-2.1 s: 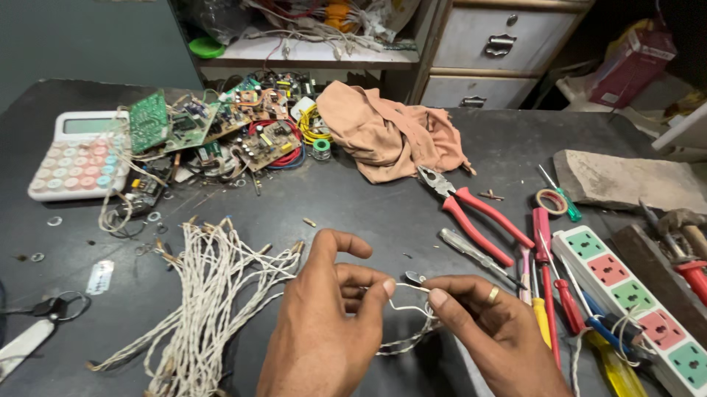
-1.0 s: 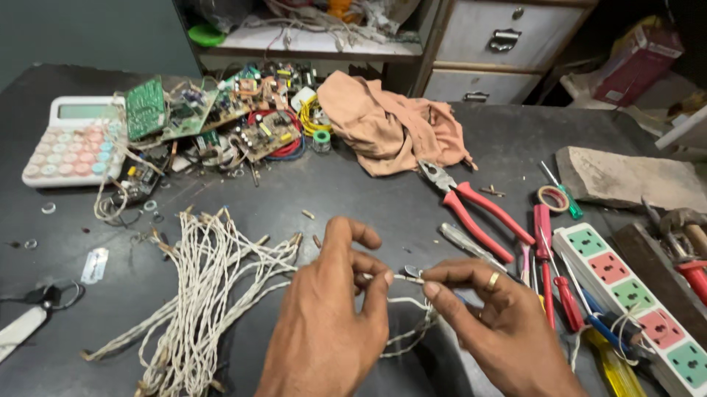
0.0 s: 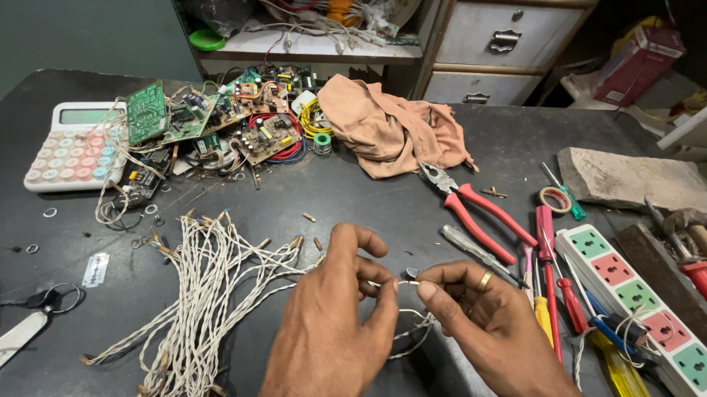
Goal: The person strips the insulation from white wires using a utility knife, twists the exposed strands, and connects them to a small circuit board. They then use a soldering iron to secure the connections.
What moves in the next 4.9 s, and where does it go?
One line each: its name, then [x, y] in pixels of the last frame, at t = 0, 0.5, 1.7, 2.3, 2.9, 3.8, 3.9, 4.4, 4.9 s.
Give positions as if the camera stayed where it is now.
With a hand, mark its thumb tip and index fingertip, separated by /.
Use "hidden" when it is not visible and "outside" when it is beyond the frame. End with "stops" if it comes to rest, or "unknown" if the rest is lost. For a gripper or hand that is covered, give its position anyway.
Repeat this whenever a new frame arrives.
white twisted string-light wire: [408, 285] [407, 283] [408, 285] [410, 284] [409, 285] [408, 273] [407, 272] [396, 312] [386, 266]
left hand: [393, 286]/[375, 252] [396, 285]/[380, 249] [389, 286]/[389, 262] [393, 282]/[386, 259] [390, 280]/[380, 255] [365, 291]/[363, 263] [365, 294]/[364, 276] [384, 296]/[388, 247] [340, 288]/[345, 239]
right hand: [428, 296]/[423, 286] [431, 296]/[423, 289] [430, 297]/[421, 291] [433, 296]/[420, 292] [429, 291]/[423, 286] [482, 259]/[475, 238] [481, 260]/[478, 240] [422, 306]/[407, 266] [448, 287]/[438, 257]

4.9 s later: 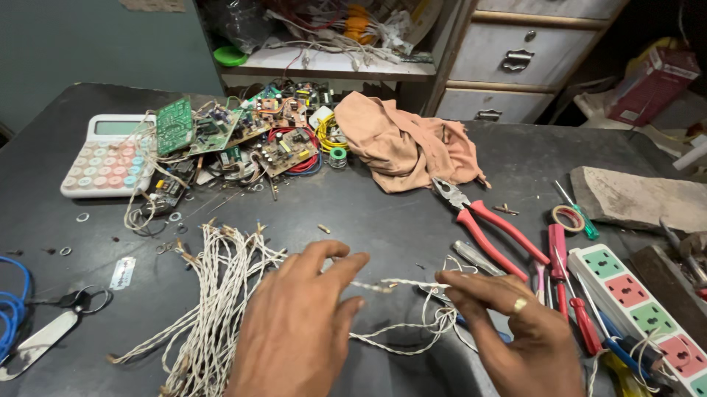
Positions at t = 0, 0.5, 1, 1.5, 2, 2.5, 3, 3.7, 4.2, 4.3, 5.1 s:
white twisted string-light wire: [400, 283] [372, 297] [403, 295] [419, 301] [423, 300] [428, 303] [429, 305] [403, 349] stops
clear-handled tester screwdriver: [477, 259] [477, 259] [477, 259] [477, 259] [477, 259] [477, 259] [477, 259] [477, 259] [487, 237] [518, 243] [481, 296]
left hand: [355, 304]/[361, 257] [362, 294]/[360, 284] [384, 312]/[385, 302] [406, 310]/[403, 297] [410, 311]/[406, 301] [418, 311]/[408, 307] [413, 312]/[412, 310] [382, 299]/[381, 295] [380, 302]/[380, 298] [379, 296]/[379, 297] [378, 294]/[373, 299]
right hand: [459, 306]/[450, 276] [422, 328]/[417, 306] [443, 304]/[441, 283] [441, 314]/[439, 293] [445, 312]/[441, 298] [452, 310]/[442, 298] [453, 311]/[443, 300] [492, 289]/[489, 267] [481, 245]/[492, 219] [511, 233]/[538, 197] [517, 291]/[592, 280]

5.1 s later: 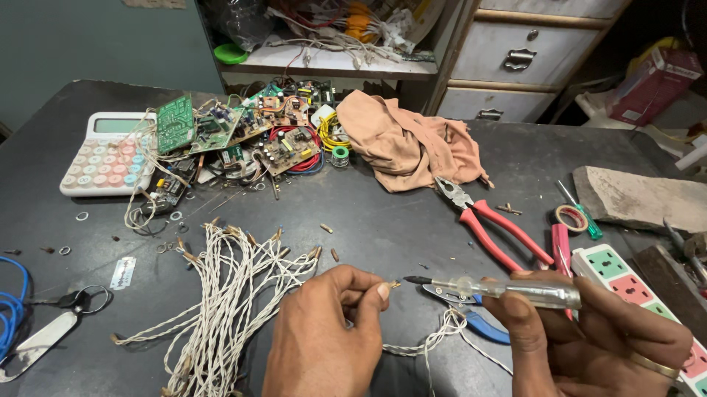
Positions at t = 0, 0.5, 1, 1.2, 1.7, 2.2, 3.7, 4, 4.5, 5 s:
white twisted string-light wire: [403, 351] [407, 349] [406, 350] [407, 350] [406, 349] [405, 350] [399, 351] [395, 353] [413, 293] [422, 295]
clear-handled tester screwdriver: [497, 289] [491, 288] [490, 283] [490, 283] [487, 278] [494, 276] [482, 253] [449, 256] [464, 250] [464, 250]
left hand: [381, 291]/[377, 296] [383, 292]/[375, 295] [381, 292]/[379, 295] [381, 293]/[376, 298] [381, 294]/[376, 299] [379, 288]/[374, 295] [386, 276]/[382, 279] [384, 275]/[386, 273] [406, 300]/[394, 271] [412, 311]/[404, 280]
right hand: [523, 289]/[599, 279] [520, 290]/[592, 282] [538, 288]/[585, 271] [537, 286]/[585, 269] [550, 279]/[587, 261] [559, 275]/[594, 266] [509, 274]/[528, 270] [472, 288]/[483, 279] [425, 304]/[415, 297] [440, 303]/[428, 293]

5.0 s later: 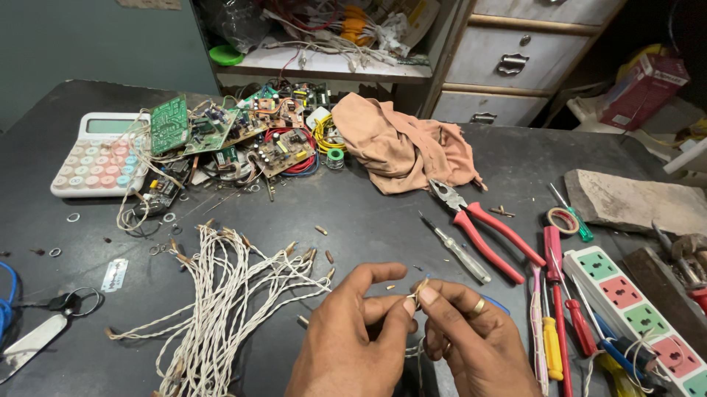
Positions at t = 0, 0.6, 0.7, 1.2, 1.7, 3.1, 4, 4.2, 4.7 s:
white twisted string-light wire: [415, 294] [403, 285] [404, 284] [382, 296] [417, 277] [378, 294] [426, 304] stops
left hand: [405, 309]/[397, 279] [393, 293]/[379, 261] [396, 288]/[382, 255] [375, 275]/[353, 244] [368, 292]/[362, 261] [328, 281]/[328, 273] [421, 318]/[416, 288] [423, 314]/[419, 308] [417, 316]/[418, 311]
right hand: [433, 301]/[421, 292] [412, 319]/[416, 289] [404, 323]/[413, 282] [388, 344]/[392, 308] [496, 276]/[493, 263] [471, 316]/[462, 296] [448, 309]/[444, 296] stops

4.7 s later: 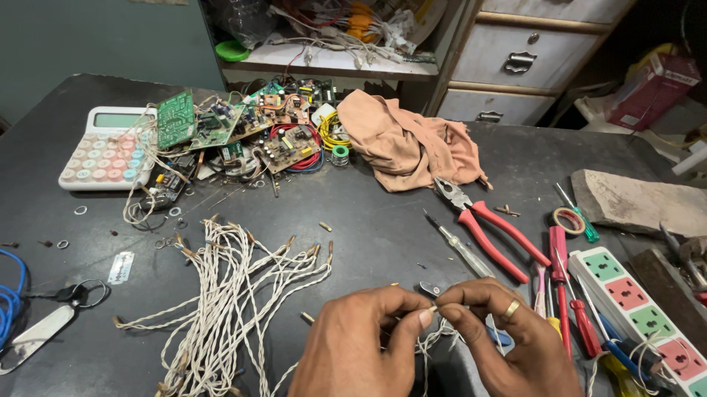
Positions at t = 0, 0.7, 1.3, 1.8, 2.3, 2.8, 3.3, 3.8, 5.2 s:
white twisted string-light wire: [433, 310] [431, 306] [438, 304] [443, 303] [448, 307] [446, 312] [441, 316] [446, 307] [450, 314]
left hand: [422, 317]/[423, 312] [427, 330]/[420, 306] [432, 319]/[429, 311] [431, 310]/[425, 310] [434, 313]/[432, 314] [433, 313]/[437, 318] [424, 318]/[425, 322] [433, 311]/[430, 321] [436, 320]/[440, 309]
right hand: [451, 315]/[447, 302] [460, 312]/[456, 296] [462, 304]/[460, 292] [470, 309]/[462, 293] [468, 313]/[460, 298] [466, 317]/[459, 304] [460, 320]/[454, 306] [461, 316]/[460, 299] [471, 323]/[467, 308]

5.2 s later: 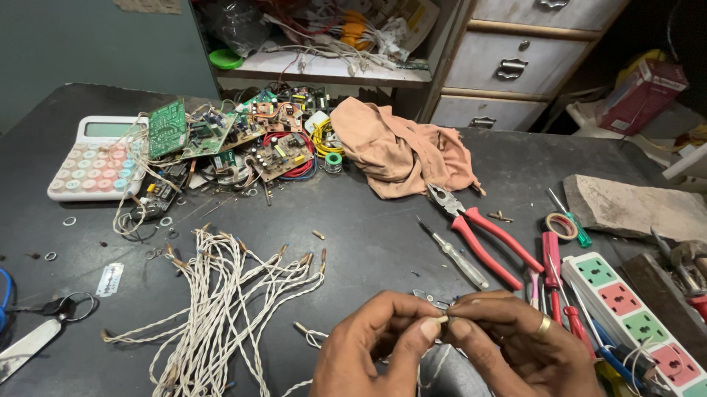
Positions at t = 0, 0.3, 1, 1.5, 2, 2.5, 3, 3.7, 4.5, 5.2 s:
white twisted string-light wire: [441, 321] [443, 321] [426, 349] [415, 351] [411, 354] [409, 353] [410, 352] [407, 356] [403, 351] [403, 350]
clear-handled tester screwdriver: [453, 255] [453, 255] [453, 255] [477, 241] [519, 297] [502, 304] [501, 301] [491, 298] [481, 302] [485, 305]
left hand: [426, 328]/[430, 317] [431, 322]/[439, 311] [409, 314]/[413, 308] [396, 311]/[397, 296] [390, 295]/[383, 287] [386, 291]/[380, 285] [386, 292]/[380, 283] [380, 283]/[372, 276] [373, 280]/[369, 274] [373, 281]/[374, 276]
right hand: [462, 330]/[457, 315] [468, 330]/[463, 315] [477, 286]/[473, 275] [493, 272]/[505, 261] [577, 297]/[595, 272] [549, 303]/[556, 279] [546, 303]/[551, 275] [566, 314]/[559, 267] [559, 329]/[557, 276] [563, 332]/[559, 283]

